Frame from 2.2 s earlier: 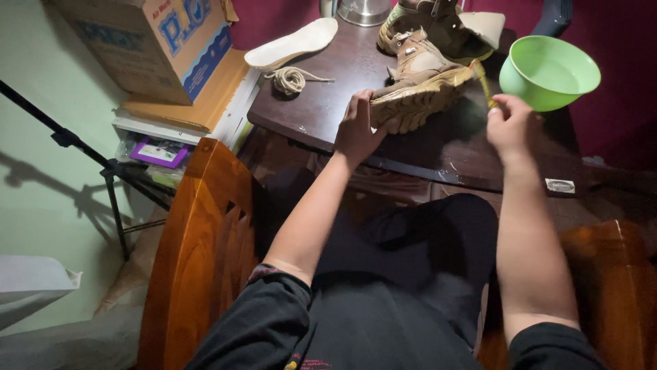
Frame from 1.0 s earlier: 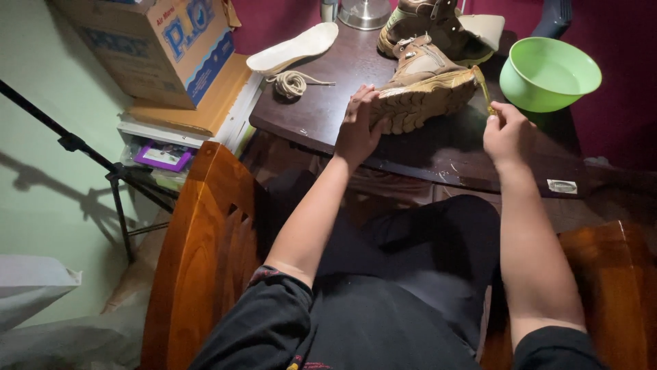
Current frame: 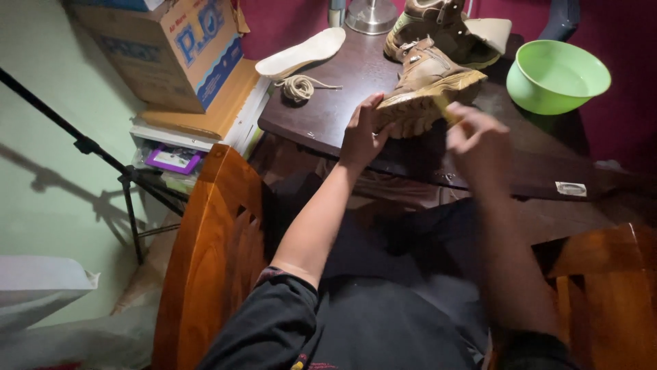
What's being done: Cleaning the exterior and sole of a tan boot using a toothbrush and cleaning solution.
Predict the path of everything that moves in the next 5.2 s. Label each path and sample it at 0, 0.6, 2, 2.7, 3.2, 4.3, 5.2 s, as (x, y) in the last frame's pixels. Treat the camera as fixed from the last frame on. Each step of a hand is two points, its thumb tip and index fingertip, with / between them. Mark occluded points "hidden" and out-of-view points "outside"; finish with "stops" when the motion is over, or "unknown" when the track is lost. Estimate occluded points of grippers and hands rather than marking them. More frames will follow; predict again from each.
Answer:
yellow toothbrush with orange head: (442, 107) (462, 97) (499, 102) (487, 91) (456, 108) (472, 99) (417, 106)
left hand: (395, 125)/(381, 95) (389, 120)/(389, 96) (367, 114)/(377, 91) (372, 113)/(378, 90) stops
right hand: (456, 128)/(448, 111) (474, 118)/(472, 103) (510, 123)/(506, 113) (496, 118)/(495, 106) (467, 131)/(466, 118) (479, 123)/(480, 112) (429, 129)/(427, 116)

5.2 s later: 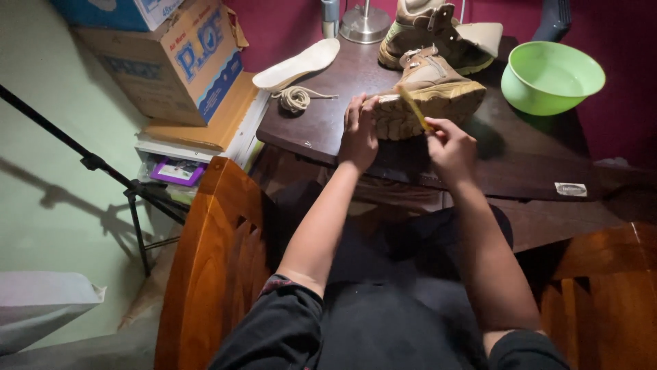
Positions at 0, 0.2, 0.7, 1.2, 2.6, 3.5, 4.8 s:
tan boot: (429, 95) (427, 94) (429, 95) (429, 94) (430, 93) (431, 94) (442, 58)
yellow toothbrush with orange head: (416, 110) (460, 105) (427, 113) (418, 115) (456, 104) (461, 107) (460, 73)
left hand: (373, 120)/(377, 98) (372, 120)/(378, 97) (372, 119)/(377, 97) (374, 120)/(378, 97) (374, 120)/(380, 99) (376, 120)/(382, 98) (381, 90)/(393, 67)
right hand: (429, 132)/(426, 120) (469, 129)/(470, 117) (439, 138)/(435, 121) (430, 141)/(427, 125) (470, 126)/(468, 116) (474, 126)/(472, 116) (477, 95)/(472, 81)

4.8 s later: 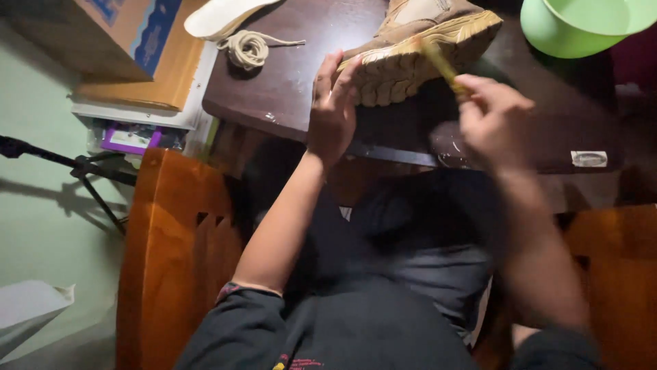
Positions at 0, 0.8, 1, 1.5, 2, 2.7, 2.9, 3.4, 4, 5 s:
tan boot: (421, 46) (406, 18) (414, 22) (429, 16) (435, 11) (414, 44) (408, 32) (404, 12) (401, 9) (396, 19)
yellow toothbrush with orange head: (442, 67) (458, 69) (454, 78) (532, 77) (550, 81) (534, 82) (542, 81) (546, 68) (518, 70) (510, 79)
left hand: (345, 86)/(358, 61) (343, 92)/(349, 66) (352, 94)/(356, 67) (363, 81)/(382, 64) (400, 64)/(396, 31) (436, 8)/(446, 22) (423, 17)/(442, 15) (459, 28)/(431, 8) (453, 22)/(427, 4) (455, 31)/(459, 12)
right hand: (463, 97)/(458, 78) (488, 91)/(481, 77) (475, 104)/(472, 84) (539, 110)/(545, 98) (539, 113)/(547, 102) (523, 116)/(534, 105) (525, 116)/(539, 102) (540, 99)/(546, 87) (511, 103)/(525, 87) (509, 105)/(519, 92)

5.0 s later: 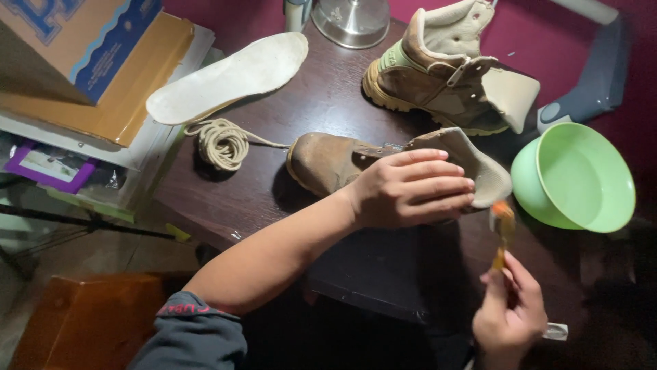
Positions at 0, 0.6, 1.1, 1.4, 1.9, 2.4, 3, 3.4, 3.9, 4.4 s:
tan boot: (398, 170) (402, 168) (401, 165) (398, 163) (394, 163) (399, 166) (392, 146) (429, 180) (429, 185) (424, 182)
yellow toothbrush with orange head: (502, 236) (507, 228) (541, 225) (476, 259) (466, 243) (465, 273) (438, 252) (451, 242) (452, 278) (456, 278)
left hand: (463, 212)/(475, 201) (462, 211)/(473, 203) (464, 215)/(471, 212) (465, 218)/(466, 217) (450, 215)/(448, 214) (458, 228)/(440, 233) (436, 207)/(415, 212) (417, 242)/(403, 237) (449, 245)/(414, 227) (441, 232)/(428, 227)
right hand: (497, 267)/(509, 255) (498, 260)/(516, 246) (529, 253)/(545, 243) (480, 274)/(488, 259) (463, 276)/(469, 265) (455, 294)/(458, 283) (437, 275)/(445, 259) (449, 279)/(459, 263) (453, 304)/(457, 302) (456, 303)/(461, 294)

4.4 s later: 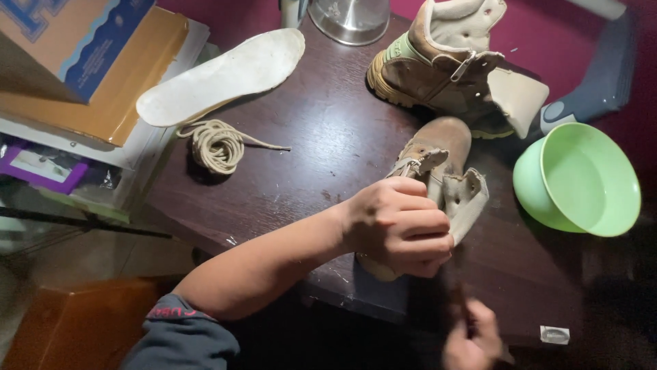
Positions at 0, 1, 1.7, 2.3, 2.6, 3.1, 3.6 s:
tan boot: (429, 193) (428, 192) (430, 192) (406, 177) (416, 175) (429, 171) (428, 176)
yellow toothbrush with orange head: (458, 283) (455, 275) (507, 257) (491, 230) (459, 208) (457, 228) (464, 210)
left hand: (447, 246)/(434, 240) (449, 255)/(426, 249) (444, 259)/(435, 253) (399, 141)/(387, 173) (419, 175)/(411, 182) (420, 203)/(435, 192) (431, 205)/(425, 194)
right hand: (458, 308)/(463, 299) (453, 303)/(461, 292) (492, 294)/(510, 277) (474, 269)/(495, 254) (444, 250)/(459, 232) (444, 268)/(456, 249) (456, 255)/(470, 237)

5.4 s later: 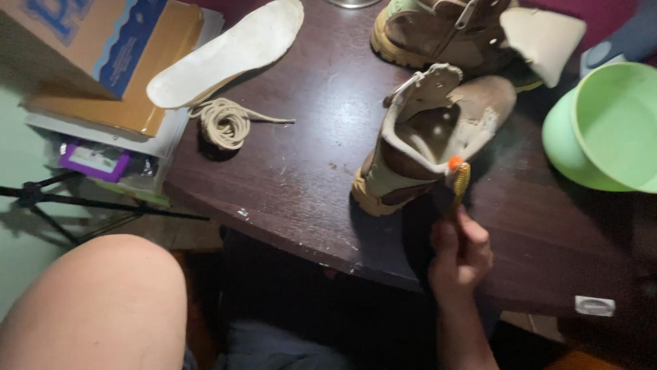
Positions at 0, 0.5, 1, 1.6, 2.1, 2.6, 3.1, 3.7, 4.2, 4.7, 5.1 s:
tan boot: (433, 138) (433, 138) (433, 138) (439, 137) (436, 141) (433, 140) (444, 147) (433, 140) (431, 143) stops
yellow toothbrush with orange head: (459, 188) (463, 189) (486, 197) (451, 194) (449, 181) (459, 174) (439, 217) (439, 203) (446, 187) (444, 175) (477, 205)
right hand: (450, 227)/(461, 210) (448, 224)/(459, 213) (466, 233)/(480, 221) (451, 240)/(460, 223) (453, 235)/(467, 213) (457, 223)/(468, 205) (438, 259)/(444, 247) (438, 248)/(443, 233) (446, 232)/(453, 214) (455, 234)/(465, 213) (475, 251)/(482, 234)

